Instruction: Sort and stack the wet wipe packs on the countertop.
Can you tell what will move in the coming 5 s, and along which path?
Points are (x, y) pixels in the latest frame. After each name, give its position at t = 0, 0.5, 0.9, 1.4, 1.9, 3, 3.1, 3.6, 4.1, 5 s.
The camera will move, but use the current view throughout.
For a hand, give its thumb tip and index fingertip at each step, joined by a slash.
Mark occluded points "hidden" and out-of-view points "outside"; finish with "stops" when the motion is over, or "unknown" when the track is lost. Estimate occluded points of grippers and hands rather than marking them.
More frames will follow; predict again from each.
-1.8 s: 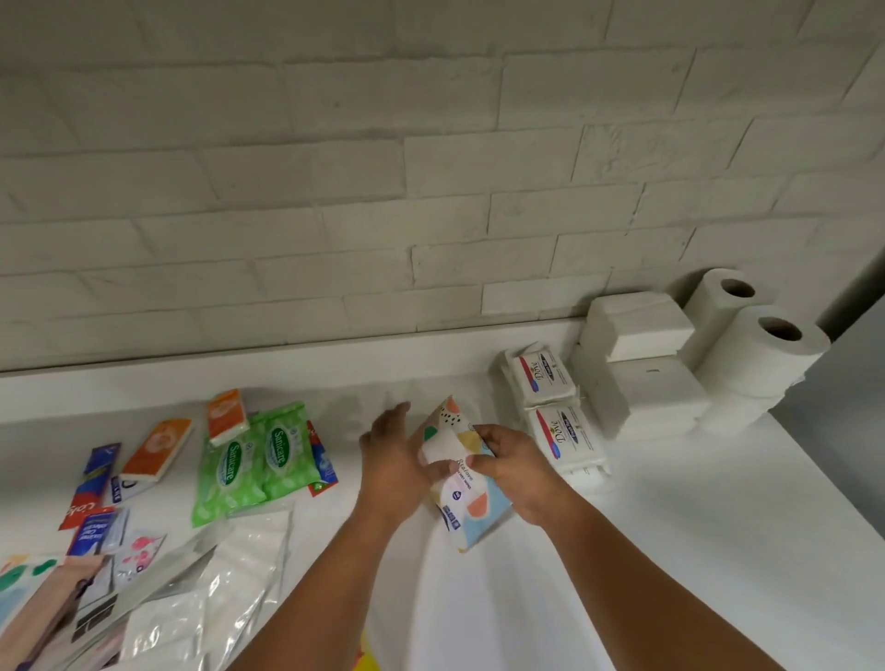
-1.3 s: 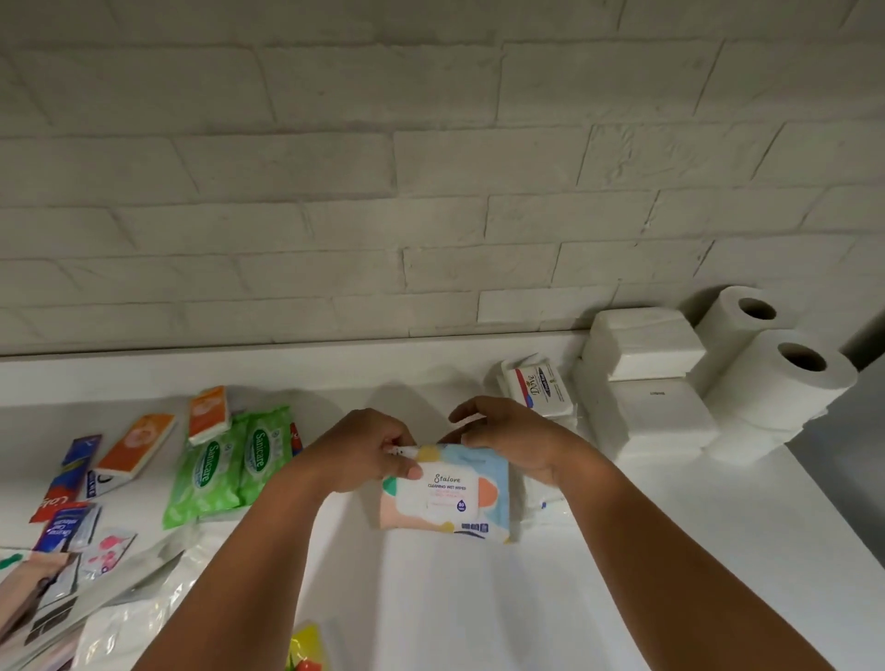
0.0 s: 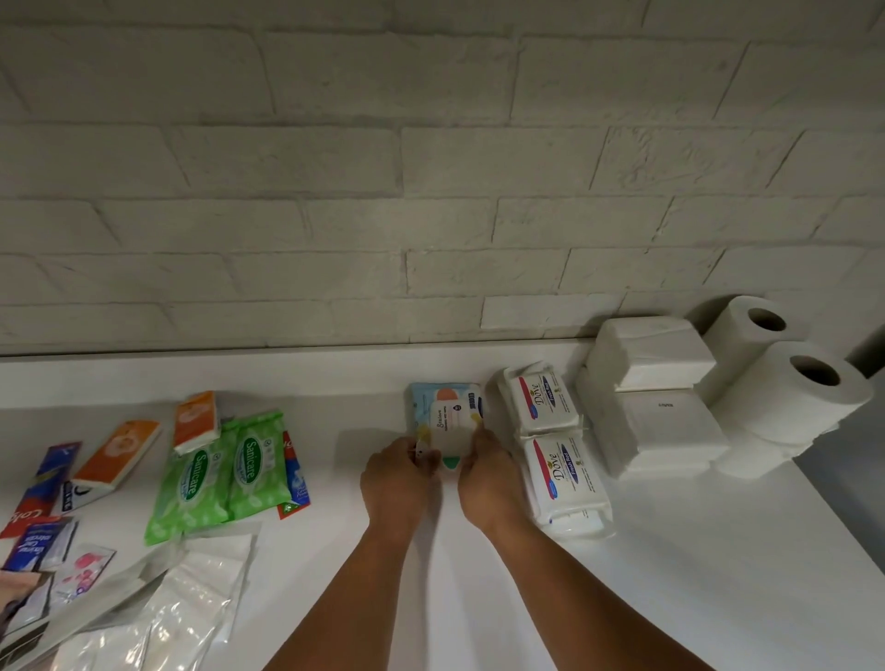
pastel patterned wet wipe pack: (14, 595) (14, 595) (14, 595) (14, 595) (23, 616) (140, 573) (188, 564) (347, 549) (470, 515) (449, 410)
left hand: (433, 451)/(426, 462) (421, 454)/(396, 436) (315, 505)/(300, 482) outside/(5, 610) outside outside/(9, 621) (37, 640)/(53, 615) (291, 582)/(300, 559) (429, 519)/(438, 463) (448, 432)/(437, 431)
right hand: (466, 454)/(470, 435) (460, 462)/(461, 427) (348, 520)/(359, 487) (45, 662)/(63, 614) outside (56, 611)/(58, 583) (120, 599)/(128, 564) (343, 561)/(340, 542) (466, 505)/(447, 481) (461, 441)/(461, 448)

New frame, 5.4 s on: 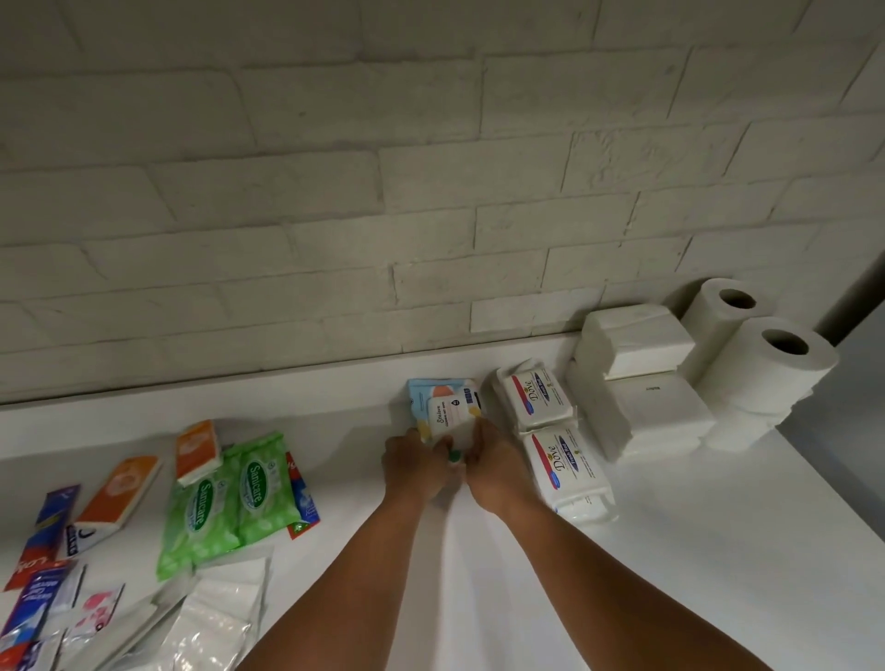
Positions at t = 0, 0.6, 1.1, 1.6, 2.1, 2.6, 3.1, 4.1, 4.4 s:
pastel patterned wet wipe pack: outside outside outside outside outside outside (238, 663) (449, 418) (448, 425)
left hand: (447, 438)/(432, 444) (301, 500)/(290, 468) outside outside outside outside outside (426, 422)/(426, 426) (428, 433)/(429, 437)
right hand: (467, 439)/(470, 443) (333, 486)/(353, 446) outside outside outside outside outside/(213, 670) (470, 421)/(474, 422) (457, 430)/(463, 426)

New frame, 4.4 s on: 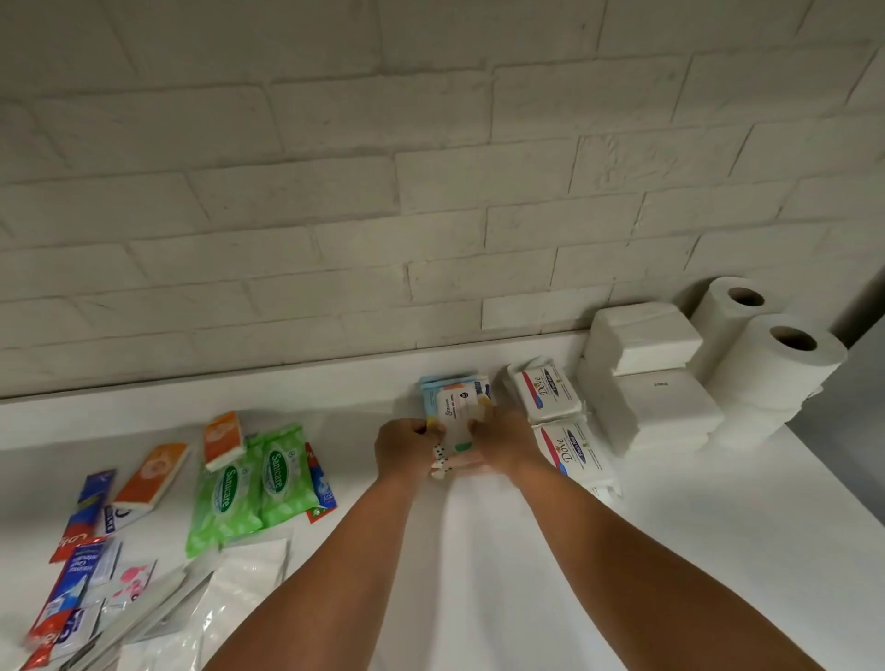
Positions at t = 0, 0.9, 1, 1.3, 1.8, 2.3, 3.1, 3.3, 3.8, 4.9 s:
green Sanicare wipe pack: (224, 495) (224, 495) (224, 495) (224, 495) (225, 492) (214, 498) (256, 531) (296, 543) (341, 461) (365, 436)
left hand: (440, 424)/(441, 429) (435, 420)/(437, 409) (423, 420)/(409, 401) (344, 443)/(338, 421) (197, 511)/(207, 497) (202, 507)/(199, 500) (238, 506)/(235, 444) (283, 515)/(289, 504) (331, 469)/(329, 479) (358, 434)/(349, 447)
right hand: (468, 422)/(473, 419) (476, 424)/(482, 392) (476, 424)/(478, 390) (378, 438)/(383, 411) (227, 499)/(249, 486) (227, 512)/(244, 483) (285, 522)/(291, 507) (311, 508)/(309, 481) (375, 465)/(381, 421) (383, 471)/(389, 436)

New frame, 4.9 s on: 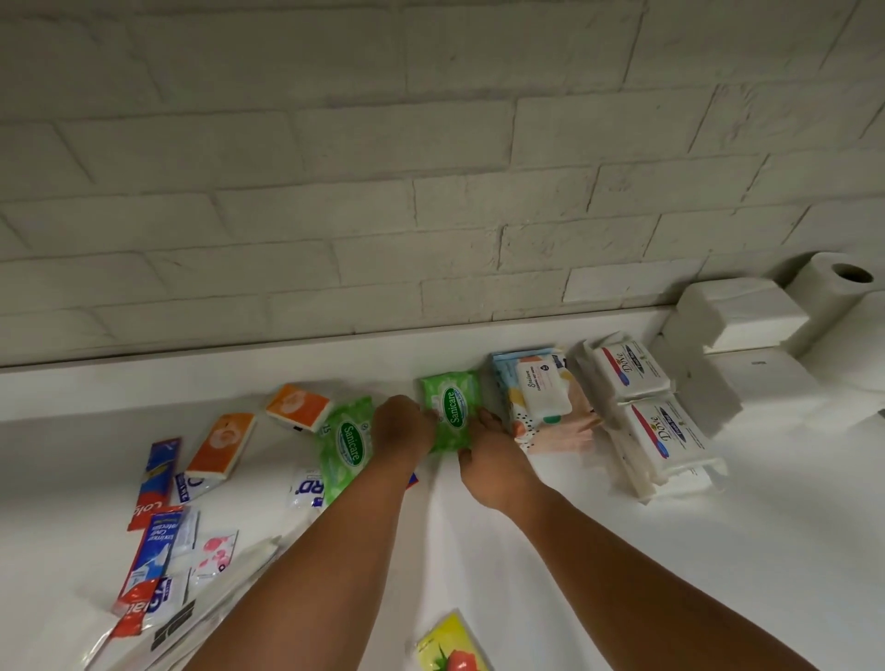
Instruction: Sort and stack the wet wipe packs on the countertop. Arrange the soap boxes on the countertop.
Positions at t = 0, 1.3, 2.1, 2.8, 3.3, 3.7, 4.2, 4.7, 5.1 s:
green Sanicare wipe pack: (452, 410) (420, 405) (420, 405) hidden hidden hidden hidden hidden hidden
green Sanicare wipe pack: (348, 444) (345, 467) (408, 475) (439, 403) (448, 404) (448, 395) (456, 406) stops
orange soap box: (299, 407) (299, 407) (299, 407) (299, 407) (299, 407) (299, 407) (293, 410) (287, 479) (262, 551)
orange soap box: (221, 445) (221, 445) (221, 445) (221, 445) (221, 445) (221, 445) (215, 445) (192, 507) (146, 582)
red and blue Colgate sachet: (388, 461) (388, 461) (388, 461) (388, 461) (388, 461) (373, 455) (355, 448) (334, 493) (314, 546)
red and blue Colgate sachet: (148, 567) (148, 567) (148, 567) (148, 567) (148, 567) (148, 567) (141, 570) (134, 572) (76, 666)
bunch of clear plastic packets: (214, 609) (214, 609) (214, 609) (214, 609) (214, 609) (214, 609) (288, 619) (271, 656) outside
left hand: (433, 408)/(421, 422) (333, 488)/(327, 480) (372, 458)/(375, 445) (424, 408)/(419, 441) (433, 411)/(431, 429) (412, 400)/(398, 392) (311, 418)/(293, 394) (297, 498)/(293, 449) (265, 582)/(265, 515)
right hand: (464, 446)/(465, 411) (362, 481)/(371, 444) (405, 455)/(391, 438) (465, 421)/(458, 430) (466, 437)/(471, 412) (436, 420)/(446, 381) (312, 490)/(335, 442) (312, 548)/(304, 499) (293, 604)/(287, 555)

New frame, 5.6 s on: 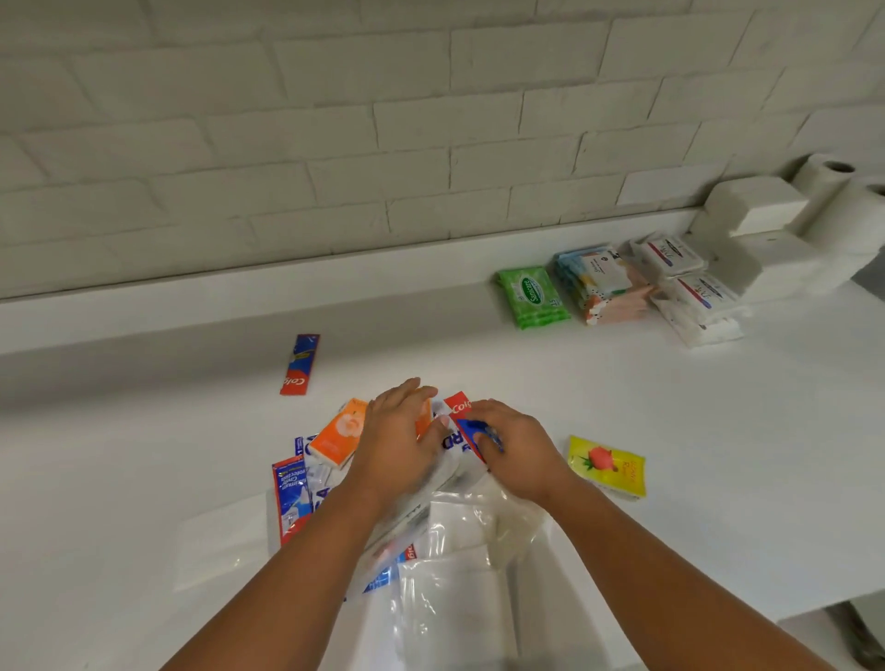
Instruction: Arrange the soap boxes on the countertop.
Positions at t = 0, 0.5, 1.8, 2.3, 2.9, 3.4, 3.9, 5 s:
yellow strawberry packet: (606, 465) (614, 461) (486, 282) (483, 287) stops
orange soap box: (425, 416) (414, 406) (414, 406) (414, 406) (414, 406) (416, 415) (419, 395) (473, 281)
left hand: (441, 415)/(435, 386) (598, 467)/(583, 422) (484, 300)/(489, 303) (476, 301)/(470, 310) (439, 320)/(442, 320) (415, 424)/(402, 413) (409, 399)/(408, 380) (475, 286)/(469, 290)
right hand: (481, 439)/(463, 415) (626, 466)/(624, 439) (509, 306)/(491, 306) (497, 301)/(480, 297) (478, 332)/(472, 319) (442, 417)/(436, 413) (431, 411)/(442, 385) (501, 292)/(483, 292)

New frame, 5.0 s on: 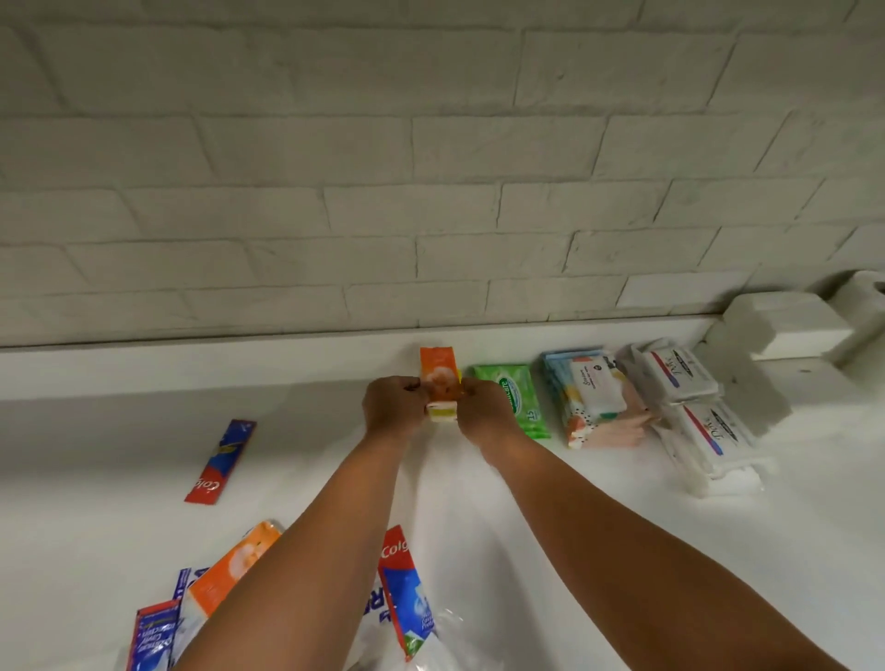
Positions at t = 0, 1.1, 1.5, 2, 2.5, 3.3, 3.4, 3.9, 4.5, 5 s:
orange soap box: (235, 567) (235, 567) (245, 563) (258, 557) (288, 536) (440, 389) (442, 374) (446, 375) (450, 375) (457, 375)
left hand: (436, 389)/(431, 390) (409, 387)/(410, 382) (298, 480)/(294, 461) (254, 606)/(229, 583) (262, 574)/(275, 504) (430, 406)/(430, 412) (432, 391)/(432, 392) (438, 390)/(437, 394) (434, 383)/(432, 390) (409, 412)/(406, 406)
right hand: (463, 402)/(444, 398) (447, 403)/(441, 387) (337, 492)/(335, 468) (262, 553)/(268, 516) (286, 532)/(282, 504) (445, 394)/(439, 406) (456, 380)/(443, 393) (461, 395)/(446, 400) (465, 393)/(457, 389) (438, 418)/(434, 389)

